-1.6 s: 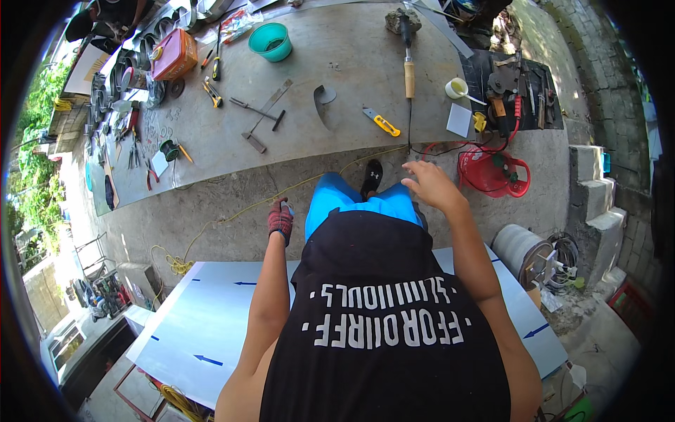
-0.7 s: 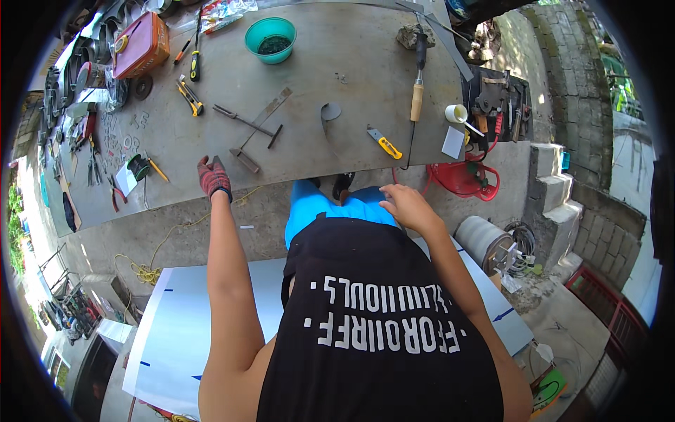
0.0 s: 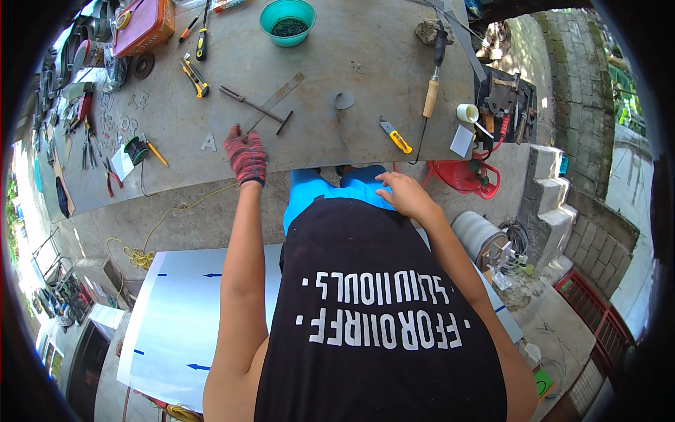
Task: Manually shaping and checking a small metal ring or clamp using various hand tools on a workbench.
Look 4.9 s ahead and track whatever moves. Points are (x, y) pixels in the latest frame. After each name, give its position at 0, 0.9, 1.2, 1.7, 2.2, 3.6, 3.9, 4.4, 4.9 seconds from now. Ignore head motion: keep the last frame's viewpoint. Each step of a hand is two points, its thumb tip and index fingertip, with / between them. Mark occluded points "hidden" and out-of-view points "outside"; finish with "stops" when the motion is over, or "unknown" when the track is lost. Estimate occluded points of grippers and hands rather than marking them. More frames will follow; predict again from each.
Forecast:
curved metal strip: (337, 111) (337, 111) (337, 111) (344, 124) stops
left hand: (256, 132)/(237, 125) (319, 136)/(317, 113) (322, 143)/(324, 117) (327, 144)/(328, 128) (338, 137)/(332, 129) (341, 135)/(332, 130) stops
right hand: (379, 193)/(381, 180) (406, 162)/(405, 154) (388, 130)/(390, 117) (354, 119)/(357, 116) stops

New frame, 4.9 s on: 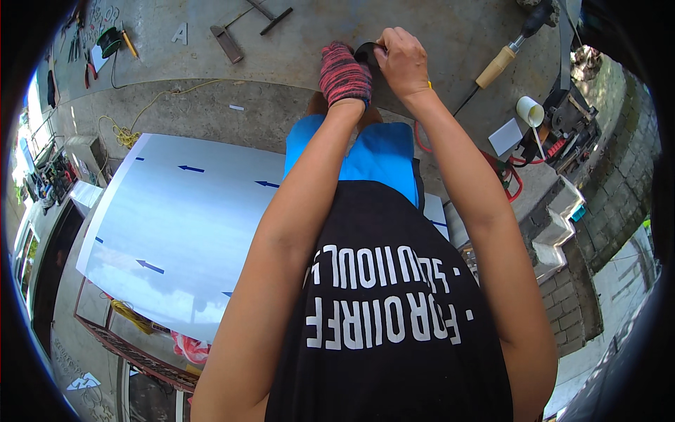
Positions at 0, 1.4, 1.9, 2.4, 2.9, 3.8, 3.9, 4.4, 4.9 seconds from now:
curved metal strip: (365, 50) (365, 45) (368, 45) (363, 45) (357, 25) (363, 26) (361, 24) (367, 36) (366, 36)
left hand: (360, 55)/(345, 47) (352, 52)/(342, 40) (361, 48)/(346, 42) (361, 55)/(344, 42) (352, 39)/(335, 26) (348, 38)/(341, 30) (347, 38)/(340, 29) (353, 44)/(345, 38) (352, 46)/(345, 39)
right hand: (376, 46)/(384, 44) (374, 45)/(384, 45) (375, 45)/(383, 44) (375, 42)/(384, 41) (371, 28)/(381, 25) (381, 37)/(386, 33) (379, 37)/(385, 33) (383, 44)/(391, 42) (384, 43)/(392, 42)

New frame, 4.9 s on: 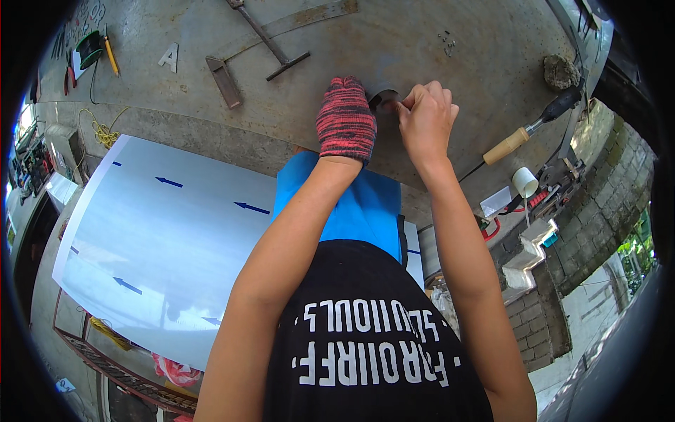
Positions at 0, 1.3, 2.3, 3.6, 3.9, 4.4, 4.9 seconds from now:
curved metal strip: (383, 95) (372, 81) (374, 79) (376, 82) (371, 80) stops
left hand: (365, 102)/(358, 93) (359, 91)/(352, 78) (368, 95)/(354, 83) (375, 98)/(356, 91) stops
right hand: (400, 104)/(410, 107) (454, 102)/(458, 99) (394, 96)/(402, 93) (397, 99)/(405, 92) (438, 82)/(442, 79) (451, 46)/(451, 39) (448, 43)/(449, 37)

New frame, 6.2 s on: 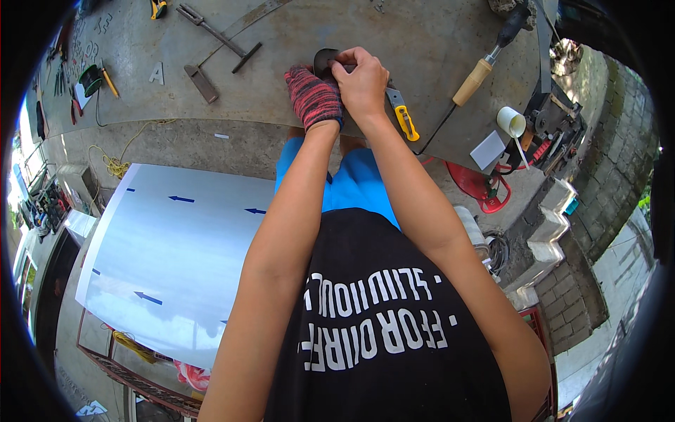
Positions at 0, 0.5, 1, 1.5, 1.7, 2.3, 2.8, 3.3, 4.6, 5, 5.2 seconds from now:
thin white applicator stick: (522, 153) (522, 153) (525, 150) (539, 160) (510, 132) (364, 72) (355, 70) (373, 73) (553, 119) (527, 150) (522, 153)
right hand: (338, 61)/(345, 57) (468, 142)/(468, 142) (528, 147)/(525, 143) (547, 171)/(547, 165) (524, 146)/(521, 136) (372, 71)/(370, 68) (365, 66)/(365, 62) (382, 69)/(382, 67) (552, 132)/(550, 125) (532, 155)/(530, 153) (521, 152)/(515, 152)

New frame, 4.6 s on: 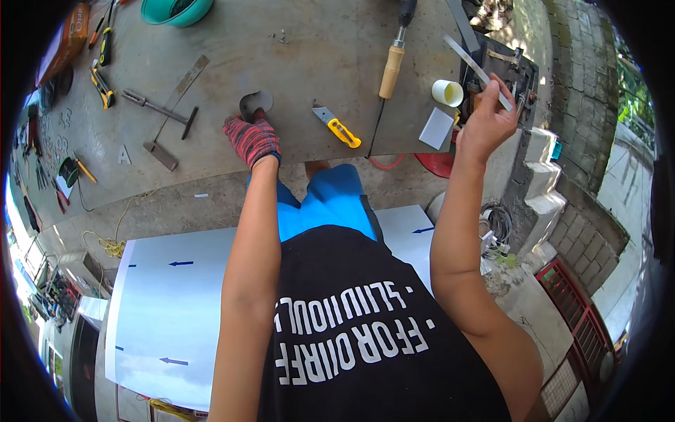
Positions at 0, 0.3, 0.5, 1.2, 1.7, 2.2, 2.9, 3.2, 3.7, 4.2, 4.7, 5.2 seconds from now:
thin white applicator stick: (478, 72) (476, 114) (474, 119) stops
soldering iron with wooden handle: (400, 41) (400, 41) (400, 41) (402, 41) (372, 119) (316, 138) (312, 140) (310, 141) (308, 141) (306, 142) stops
right hand: (486, 85)/(483, 79) (486, 116)/(484, 116) (475, 119)/(470, 121) (385, 62)/(394, 61) (403, 150)/(406, 134) (360, 164)/(362, 145) (352, 165)/(356, 145) (352, 166)/(356, 144) (351, 165)/(356, 146) (350, 166)/(355, 145) (346, 170)/(351, 150) (344, 171)/(349, 152)

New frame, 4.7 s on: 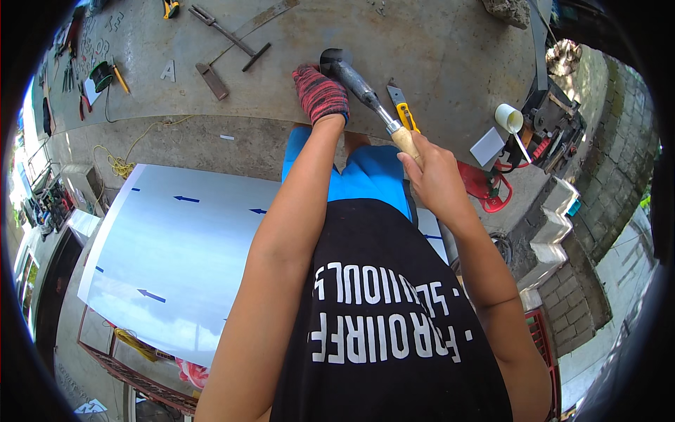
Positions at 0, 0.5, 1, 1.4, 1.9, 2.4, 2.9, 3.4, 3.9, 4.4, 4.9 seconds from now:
soldering iron with wooden handle: (385, 116) (385, 116) (385, 116) (384, 116) (384, 116) (386, 118) (405, 125) (522, 95) (501, 58) stops
left hand: (326, 73)/(316, 68) (328, 71)/(316, 67) (327, 72)/(316, 68) (325, 72)/(315, 67) (325, 72)/(316, 66) (329, 70)/(316, 68) (334, 68)/(316, 67) (332, 69)/(312, 69) (332, 69)/(311, 69) (338, 70)/(319, 70) (339, 69)/(319, 70)
right hand: (403, 155)/(412, 138) (402, 155)/(410, 139) (404, 156)/(413, 138) (403, 156)/(412, 136) (402, 154)/(412, 134) (405, 157)/(415, 137) (425, 168)/(431, 147) (494, 123)/(497, 113) (484, 75)/(491, 74) (486, 76)/(500, 76) (373, 62)/(374, 49)

